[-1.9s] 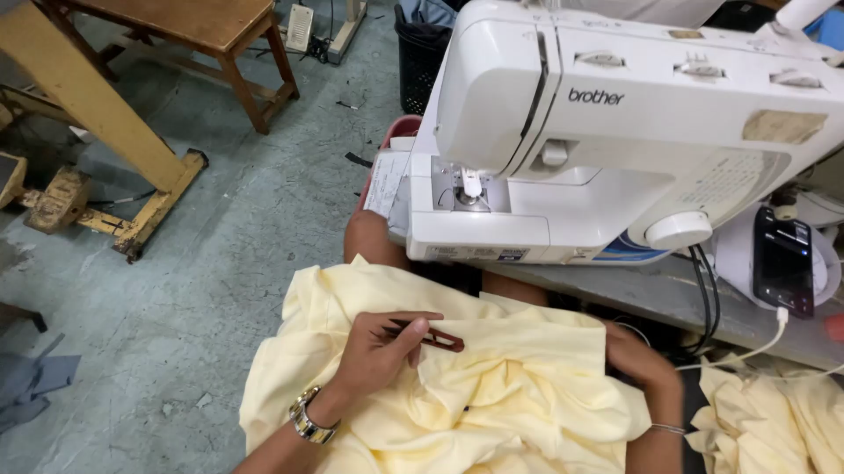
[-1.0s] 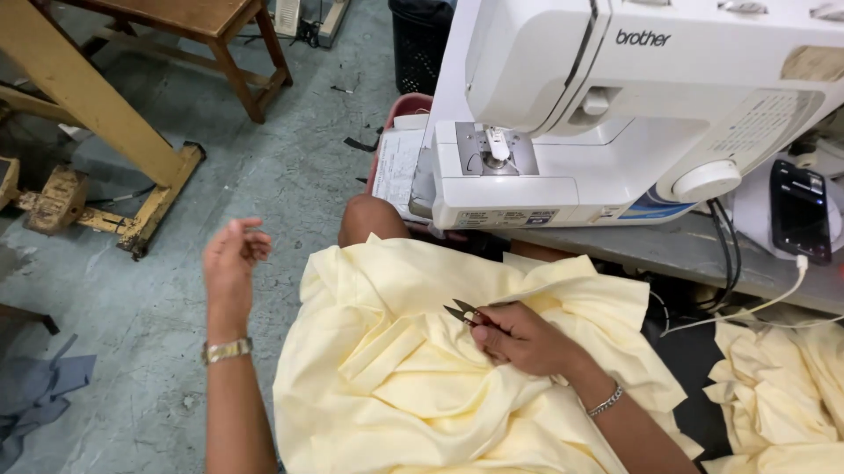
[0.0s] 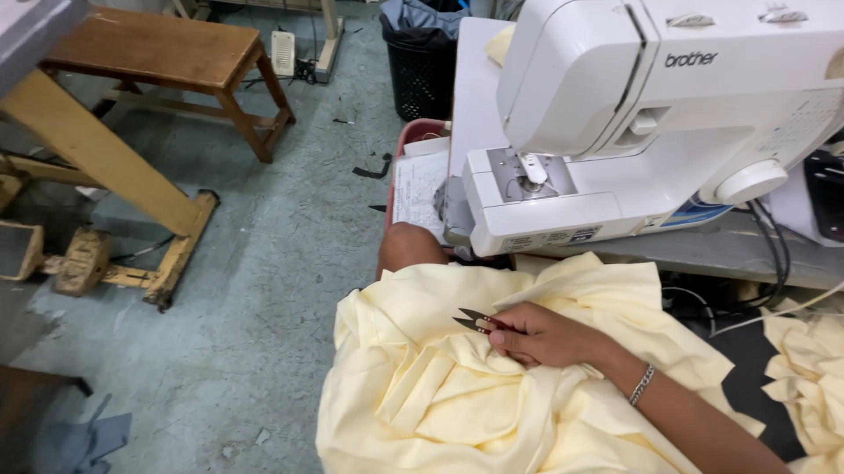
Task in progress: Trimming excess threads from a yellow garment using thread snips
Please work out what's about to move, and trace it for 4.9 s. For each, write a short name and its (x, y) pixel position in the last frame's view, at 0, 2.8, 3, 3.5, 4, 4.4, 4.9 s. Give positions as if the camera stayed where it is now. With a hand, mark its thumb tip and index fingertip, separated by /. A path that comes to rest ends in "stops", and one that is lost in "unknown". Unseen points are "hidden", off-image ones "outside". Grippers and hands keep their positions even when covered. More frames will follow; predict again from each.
red-handled thread snips: (485, 325) hidden (837, 291) (724, 266) outside (759, 376) (650, 371)
yellow shirt with round emblem: hidden (612, 400) (561, 414) (591, 379) (565, 398) (546, 414) (548, 402)
left hand: (331, 277)/(354, 279) (194, 218)/(217, 133) (390, 318)/(366, 283) (624, 295)/(622, 297) (592, 291)/(570, 308) (594, 325)/(564, 329) (585, 303)/(576, 304)
right hand: (490, 338)/(506, 356) outside (832, 311)/(770, 324) (673, 311)/(694, 303) outside/(801, 395) (692, 423)/(652, 408) (644, 379)/(630, 391)

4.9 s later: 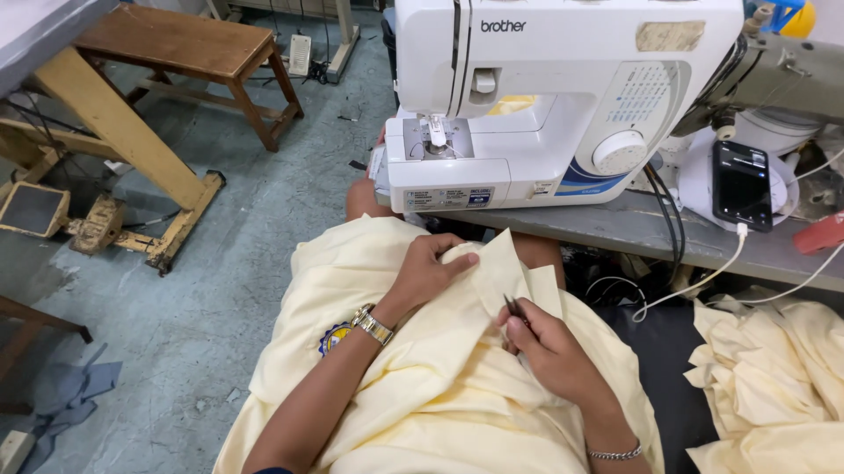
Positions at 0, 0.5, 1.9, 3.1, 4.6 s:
red-handled thread snips: (516, 312) (462, 260) (464, 277) (478, 259) (456, 271)
yellow shirt with round emblem: (435, 342) (431, 342) (426, 341) (405, 335) (401, 353)
left hand: (477, 256)/(471, 257) (462, 271)/(460, 269) (455, 254)/(445, 258) (445, 250)/(442, 237) (439, 258)/(442, 242)
right hand: (508, 318)/(498, 330) (461, 263)/(455, 280) (468, 273)/(454, 292) (485, 241)/(463, 258) (460, 260)/(441, 280)

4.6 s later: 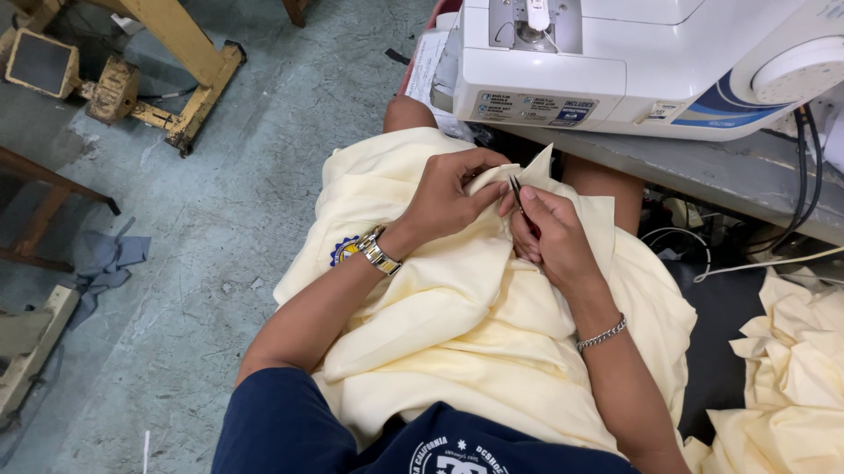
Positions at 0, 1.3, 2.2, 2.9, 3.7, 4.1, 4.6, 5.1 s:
right hand: (527, 191)/(499, 211) (522, 191)/(502, 209) (530, 185)/(499, 207) (526, 189)/(496, 207) (526, 186)/(505, 218) stops

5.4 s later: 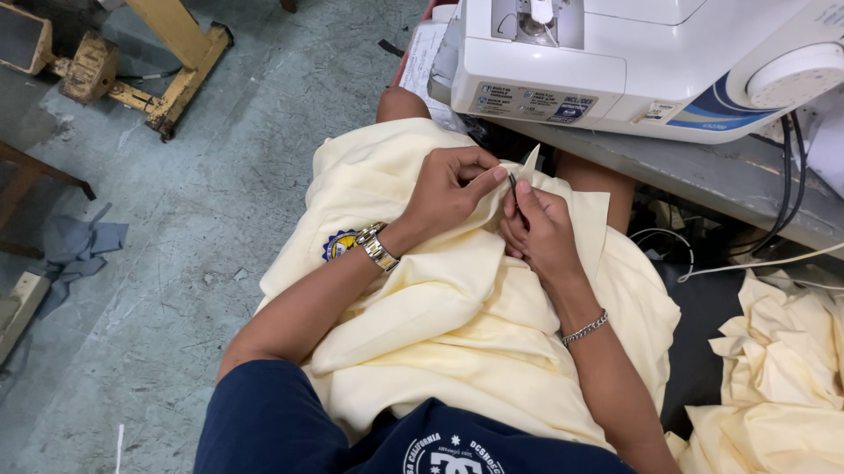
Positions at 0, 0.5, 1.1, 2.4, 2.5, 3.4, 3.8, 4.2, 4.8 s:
red-handled thread snips: (514, 191) (515, 195) (514, 186) (513, 189) (511, 188) (509, 186) (508, 185) (576, 199) (699, 221)
yellow shirt with round emblem: (435, 279) (437, 279) (436, 281) (435, 280) (436, 279) (435, 277) (432, 276) (448, 268) (464, 235)
left hand: (505, 167)/(508, 172) (502, 170)/(507, 170) (503, 177)/(511, 175) (503, 179)/(507, 173) (503, 178)/(507, 173) (502, 173)/(504, 172) (501, 178)/(505, 176) (497, 163)/(501, 159) (415, 147)/(411, 138)
right hand: (525, 179)/(507, 216) (524, 179)/(504, 216) (524, 184)/(509, 217) (520, 185)/(510, 219) (520, 184)/(508, 217) (518, 183)/(504, 216) (516, 184)/(506, 219) (548, 173)/(571, 184) (624, 225)/(682, 232)

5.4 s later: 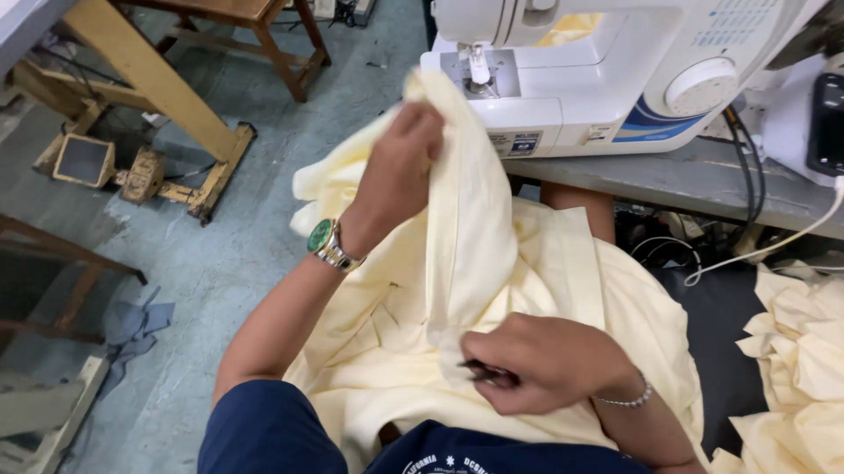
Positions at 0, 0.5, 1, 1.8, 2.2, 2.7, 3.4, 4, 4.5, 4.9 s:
red-handled thread snips: (489, 374) (432, 365) (428, 364) (462, 288) (468, 286) (465, 285) (464, 284) (457, 271) (450, 269) (451, 267)
yellow shirt with round emblem: (455, 244) (442, 266) (441, 272) (432, 271) (432, 271) (432, 270) (431, 269) (439, 259) (444, 255) (445, 253)
left hand: (418, 148)/(424, 156) (379, 274)/(389, 280) (415, 273)/(397, 285) (439, 255)/(440, 253) (438, 256)/(441, 253) (440, 260)/(440, 250) (440, 264)/(441, 254) (444, 259)/(447, 247) (446, 261)/(446, 257) (443, 261)/(443, 255)
right hand: (481, 384)/(495, 371) (446, 379)/(452, 367) (428, 380)/(447, 367) (468, 272)/(443, 300) (470, 266)/(443, 298) (469, 265)/(436, 289) (470, 265)/(439, 288) (465, 261)/(444, 287) (461, 265)/(442, 294) (461, 265)/(444, 294)

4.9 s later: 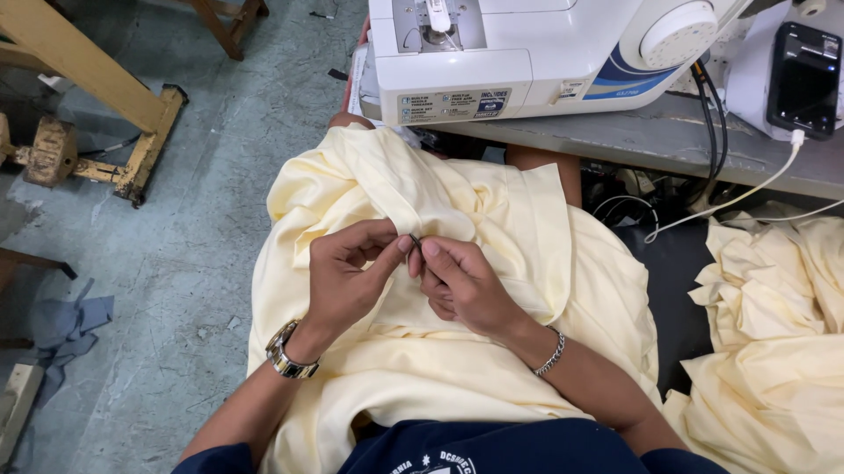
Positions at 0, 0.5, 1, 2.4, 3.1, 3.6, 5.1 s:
red-handled thread snips: (418, 245) (423, 247) (425, 248) (431, 247) stops
right hand: (429, 242)/(412, 275) (434, 240)/(416, 271) (433, 240)/(415, 269) (437, 238)/(428, 272) (438, 235)/(431, 271) (439, 234)/(430, 270) (443, 231)/(438, 270)

